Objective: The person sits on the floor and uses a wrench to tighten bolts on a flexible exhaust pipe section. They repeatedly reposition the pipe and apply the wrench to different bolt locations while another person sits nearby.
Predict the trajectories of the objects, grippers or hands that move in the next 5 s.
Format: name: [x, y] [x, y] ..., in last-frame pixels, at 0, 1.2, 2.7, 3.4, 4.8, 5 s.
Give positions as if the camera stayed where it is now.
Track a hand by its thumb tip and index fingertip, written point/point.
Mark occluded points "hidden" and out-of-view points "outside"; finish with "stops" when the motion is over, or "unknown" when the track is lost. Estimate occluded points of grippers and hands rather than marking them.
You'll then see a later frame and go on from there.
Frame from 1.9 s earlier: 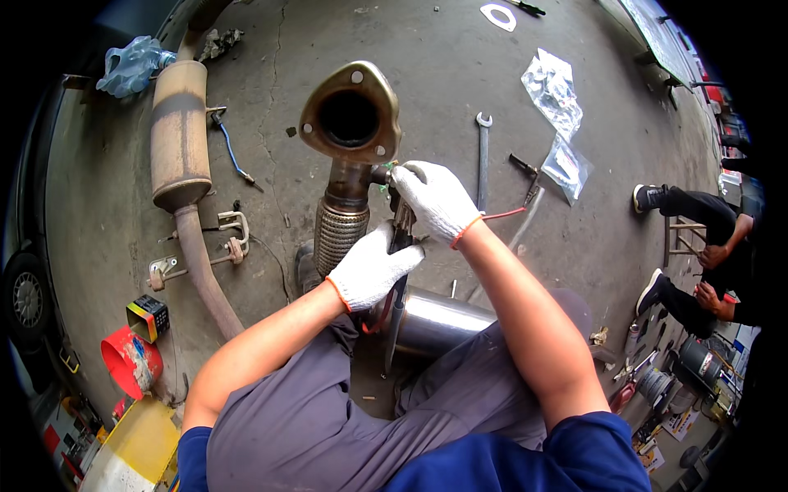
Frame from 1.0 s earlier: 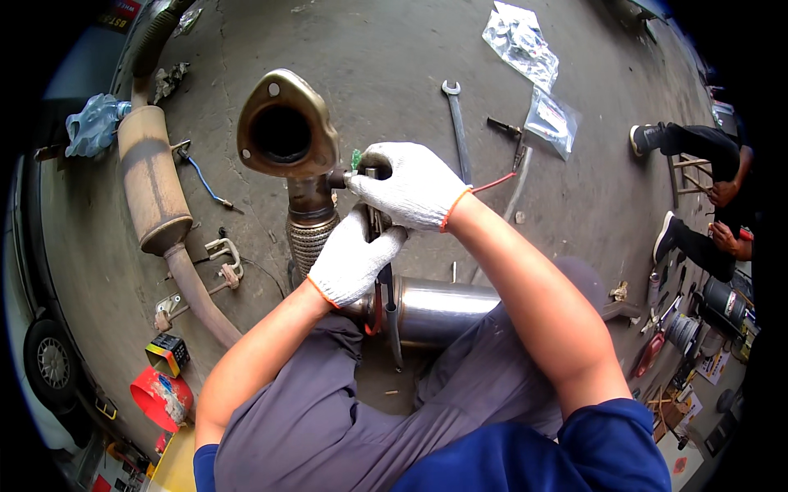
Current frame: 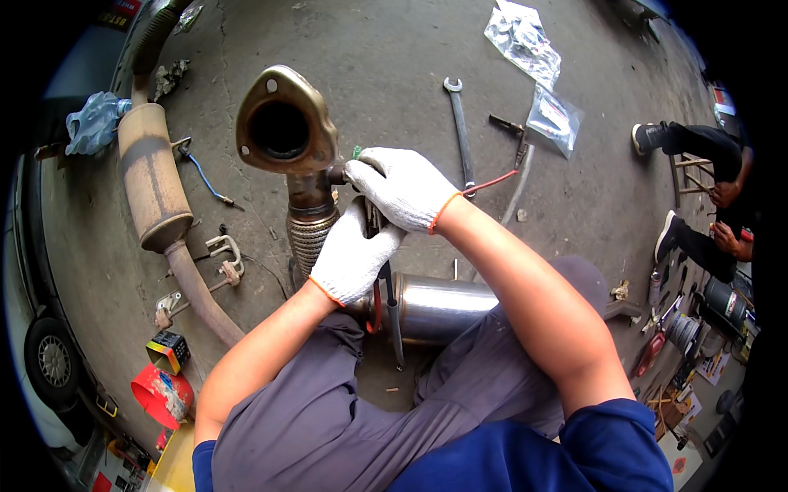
steel combination wrench: [461, 133] [461, 133] [461, 133] [461, 133] [489, 60] [482, 115]
right hand: [349, 175]/[356, 174] [349, 174]/[359, 169] [349, 182]/[365, 170] [349, 184]/[361, 170] [537, 118]/[506, 71] [498, 111]/[511, 96]

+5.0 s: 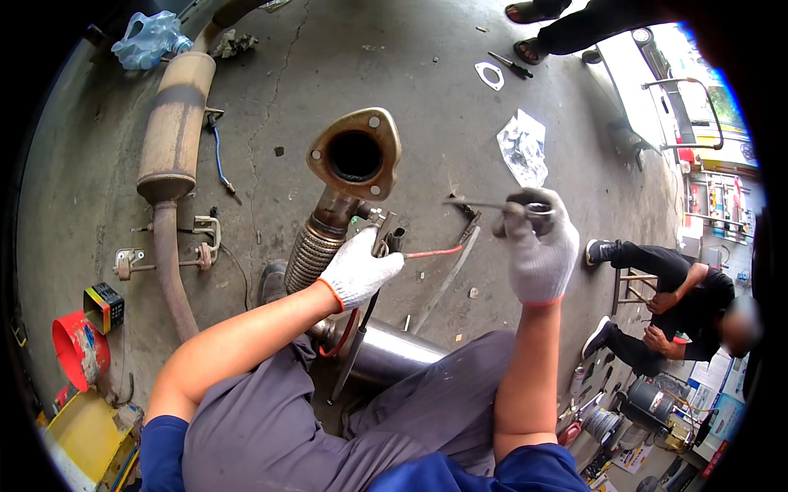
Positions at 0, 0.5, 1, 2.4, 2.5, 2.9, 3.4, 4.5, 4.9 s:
steel combination wrench: [495, 205] [471, 218] [386, 289] [396, 241] [395, 229] [363, 288] [456, 313] [408, 174] [408, 174]
metal sensor tube assembly with red and grey hoses: [372, 299] [372, 301] [373, 302] [371, 298] [377, 297] [377, 296] [366, 294] [369, 281] [361, 276]
left hand: [400, 261]/[381, 257] [402, 258]/[385, 252] [405, 260]/[387, 262] [400, 261]/[385, 254] [402, 263]/[389, 251] [401, 262]/[382, 267] [397, 262]/[380, 251] [381, 285]/[364, 249] [320, 231]/[304, 220]
right hand: [508, 207]/[516, 199] [542, 215]/[526, 200] [385, 358]/[377, 337] [383, 282]/[394, 256] [390, 259]/[408, 229] [353, 357]/[346, 337] [434, 379]/[437, 362] [384, 262]/[378, 260] [367, 201]/[363, 230]

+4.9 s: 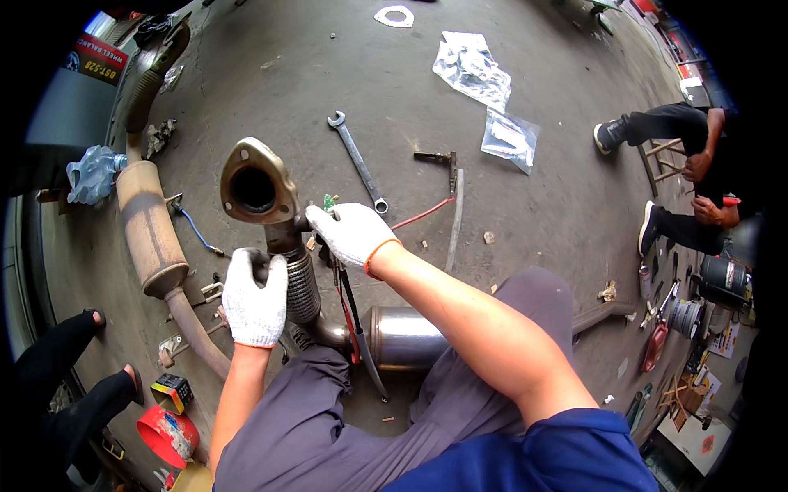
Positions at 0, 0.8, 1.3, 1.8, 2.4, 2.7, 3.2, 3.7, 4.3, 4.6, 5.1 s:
shiny steel exhaust pipe with flex section and triangular flange: [295, 268] [288, 256] [287, 252] [287, 250] [296, 243] [298, 241] [298, 237] [295, 242] [292, 241] stops
metal sensor tube assembly with red and grey hoses: [341, 280] [346, 283] [347, 283] [348, 283] [352, 286] [358, 279] [364, 282] [367, 289] [363, 285] [362, 283] [362, 275]
left hand: [281, 261]/[266, 257] [294, 253]/[274, 236] [297, 251]/[275, 235] [297, 250]/[277, 236] [301, 252]/[278, 234] [308, 248]/[286, 234] [313, 244]/[287, 229] [310, 246]/[286, 230] stops
right hand: [307, 213]/[328, 236] [303, 215]/[309, 240] [310, 226]/[328, 223] [309, 220]/[326, 226] [315, 211]/[330, 229] [326, 209]/[335, 225] [330, 200]/[331, 224] [333, 205]/[333, 231] [330, 206]/[324, 225] [329, 206]/[325, 227] [341, 200]/[338, 230]

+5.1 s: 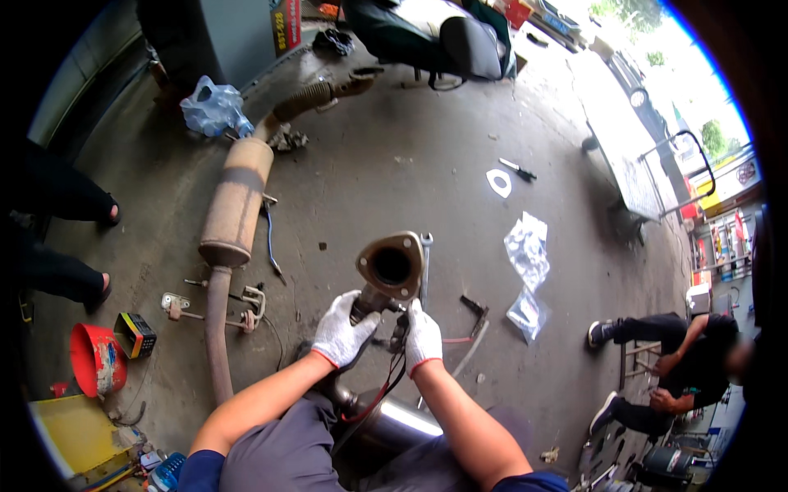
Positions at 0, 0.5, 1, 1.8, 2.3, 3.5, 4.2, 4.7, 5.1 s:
shiny steel exhaust pipe with flex section and triangular flange: [366, 310] [361, 312] [353, 330] [338, 341] stops
rusty exhaust pipe with canister and flex section: [236, 202] [236, 202] [236, 202] [236, 201] [227, 240] [239, 339] [214, 333] [214, 333] [226, 309]
metal sensor tube assembly with red and grey hoses: [398, 359] [440, 394] [433, 395] [432, 390] [434, 391] [330, 360] [235, 209] [302, 298] [308, 275]
left hand: [373, 317]/[358, 296] [365, 313]/[353, 295] [356, 308]/[346, 291] [234, 286]/[207, 269] [234, 331]/[209, 320] [248, 431]/[235, 430] [283, 373]/[315, 367] [217, 351]/[207, 347] [275, 224]/[266, 190]
right hand: [415, 300]/[398, 319] [466, 358]/[445, 367] [453, 366]/[437, 368] [456, 359]/[438, 365] [456, 361]/[437, 368] [325, 277]/[327, 291] outside/[323, 17] [340, 223]/[335, 241] [336, 207]/[335, 223]

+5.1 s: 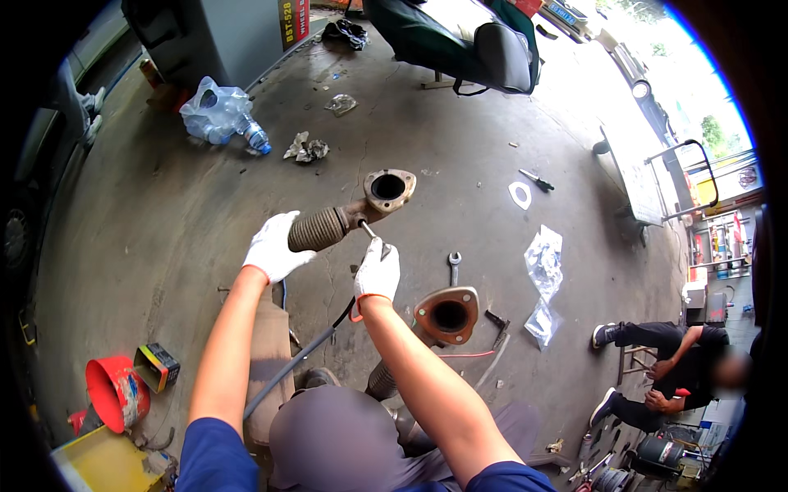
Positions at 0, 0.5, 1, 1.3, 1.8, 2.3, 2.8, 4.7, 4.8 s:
rusty exhaust pipe with canister and flex section: [270, 357] [275, 352] [272, 353] [272, 355] [268, 351] [267, 346] [278, 333] [289, 328] [290, 327]
metal sensor tube assembly with red and grey hoses: [346, 310] [350, 294] [361, 287] [361, 289] [357, 288] [357, 285] [349, 293] [337, 309] [336, 312]
left hand: [307, 258]/[292, 218] [332, 252]/[319, 224] [334, 252]/[320, 222] [336, 252]/[321, 224] [333, 252]/[320, 219] [333, 251]/[322, 222] [332, 253]/[319, 220] stops
right hand: [372, 241]/[370, 254] [384, 235]/[375, 254] [382, 226]/[382, 236] [380, 225]/[389, 229] [378, 230]/[388, 234] [377, 224]/[382, 237] [369, 244]/[364, 250] [364, 253]/[364, 257] [365, 257]/[364, 261]

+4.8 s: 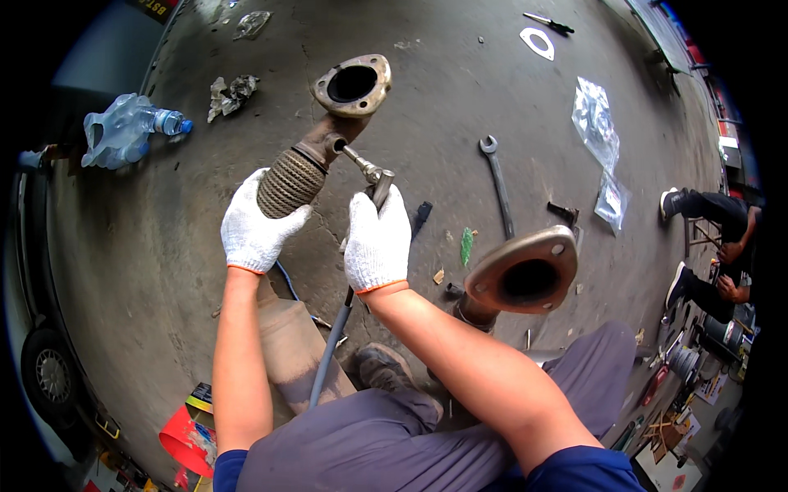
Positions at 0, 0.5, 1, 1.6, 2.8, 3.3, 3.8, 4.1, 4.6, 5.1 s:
metal sensor tube assembly with red and grey hoses: [350, 293] [346, 290] [336, 263] [333, 266] [348, 236] [346, 231] stops
right hand: [356, 197]/[359, 201] [351, 192]/[354, 194] [338, 166]/[340, 169] [338, 170]/[341, 167] [344, 144]/[343, 162] [356, 142]/[346, 168] [352, 159]/[349, 167] [349, 157]/[347, 168] [348, 155]/[339, 173] [346, 145]/[347, 175]

